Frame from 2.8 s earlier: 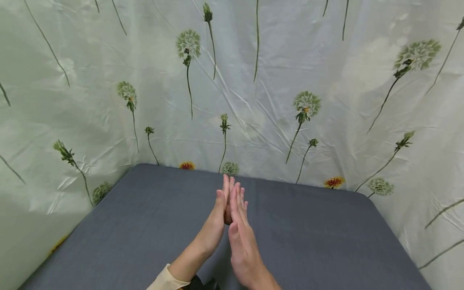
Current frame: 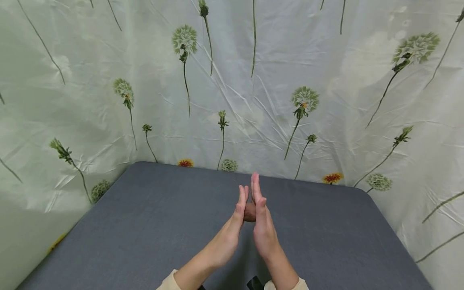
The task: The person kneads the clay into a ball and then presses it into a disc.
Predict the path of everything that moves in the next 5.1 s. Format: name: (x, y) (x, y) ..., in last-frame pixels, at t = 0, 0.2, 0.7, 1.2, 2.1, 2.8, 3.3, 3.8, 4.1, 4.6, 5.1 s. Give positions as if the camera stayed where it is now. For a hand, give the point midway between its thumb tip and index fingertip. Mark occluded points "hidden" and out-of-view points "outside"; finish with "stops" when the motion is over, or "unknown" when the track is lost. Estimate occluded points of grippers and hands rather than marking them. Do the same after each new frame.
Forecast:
brown clay ball: (250, 212) (242, 212) (223, 208) (247, 213) (230, 210) (257, 216) (232, 210) (236, 213) (252, 218) (234, 212) (239, 213)
left hand: (240, 192) (234, 188) (214, 174) (240, 191) (221, 179) (246, 200) (222, 181) (227, 185) (243, 199) (223, 184) (228, 187)
right hand: (258, 185) (250, 189) (232, 198) (255, 188) (238, 195) (265, 183) (240, 194) (242, 194) (262, 183) (242, 192) (249, 191)

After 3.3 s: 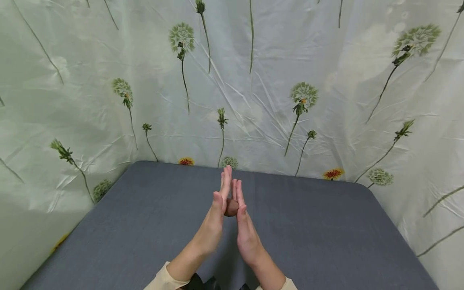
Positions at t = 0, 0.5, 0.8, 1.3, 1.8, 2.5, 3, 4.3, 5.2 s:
brown clay ball: (231, 208) (235, 210) (251, 215) (233, 210) (238, 210) (239, 211) (237, 209) (231, 208) (235, 211)
left hand: (221, 178) (226, 183) (242, 197) (222, 182) (227, 184) (231, 187) (229, 183) (223, 178) (226, 184)
right hand: (239, 191) (241, 191) (261, 180) (241, 189) (247, 189) (248, 187) (247, 189) (238, 193) (244, 191)

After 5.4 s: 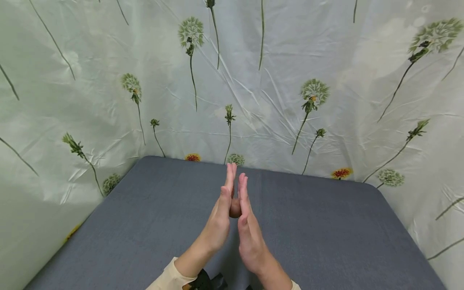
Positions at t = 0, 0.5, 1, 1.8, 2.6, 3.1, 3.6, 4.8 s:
brown clay ball: (235, 208) (257, 210) (243, 208) (262, 210) (233, 206) (252, 210) (236, 206) (239, 205)
left hand: (225, 174) (249, 191) (234, 181) (250, 194) (226, 174) (244, 188) (227, 178) (232, 179)
right hand: (244, 194) (266, 183) (253, 187) (272, 178) (240, 195) (260, 184) (243, 190) (248, 189)

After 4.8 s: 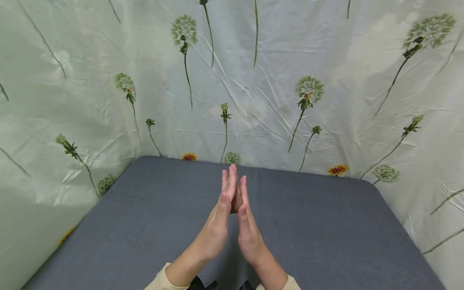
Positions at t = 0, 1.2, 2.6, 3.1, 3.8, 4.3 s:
brown clay ball: (235, 204) (258, 206) (242, 202) (227, 199) (243, 201) (225, 200)
left hand: (227, 178) (247, 194) (231, 184) (216, 174) (233, 185) (215, 172)
right hand: (244, 188) (270, 176) (254, 183) (233, 194) (250, 182) (231, 195)

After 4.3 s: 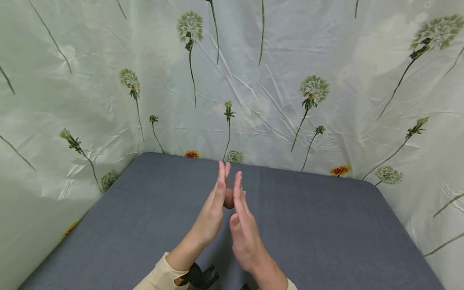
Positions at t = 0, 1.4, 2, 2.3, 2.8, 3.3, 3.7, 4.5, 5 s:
brown clay ball: (229, 198) (231, 200) (257, 204) (242, 202) (217, 204) (250, 210) (234, 206) (251, 209) (232, 205)
left hand: (219, 170) (224, 171) (247, 188) (232, 177) (205, 163) (239, 187) (223, 175) (241, 187) (221, 173)
right hand: (235, 193) (238, 193) (263, 178) (250, 184) (223, 202) (255, 184) (238, 192) (256, 182) (239, 190)

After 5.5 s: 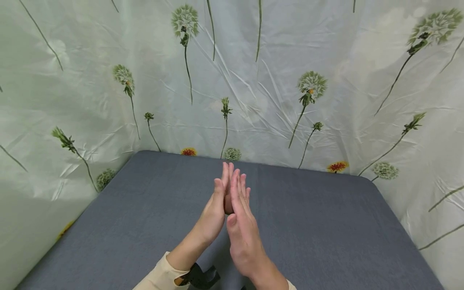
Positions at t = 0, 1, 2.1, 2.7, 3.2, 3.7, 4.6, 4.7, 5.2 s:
brown clay ball: (228, 205) (220, 202) (231, 204) (237, 206) (238, 205) (216, 204) (230, 203) (224, 200) (235, 201)
left hand: (221, 170) (207, 161) (222, 170) (232, 177) (229, 177) (206, 161) (215, 167) (207, 161) (228, 171)
right hand: (231, 193) (226, 197) (238, 189) (242, 190) (245, 185) (222, 201) (237, 191) (230, 195) (241, 188)

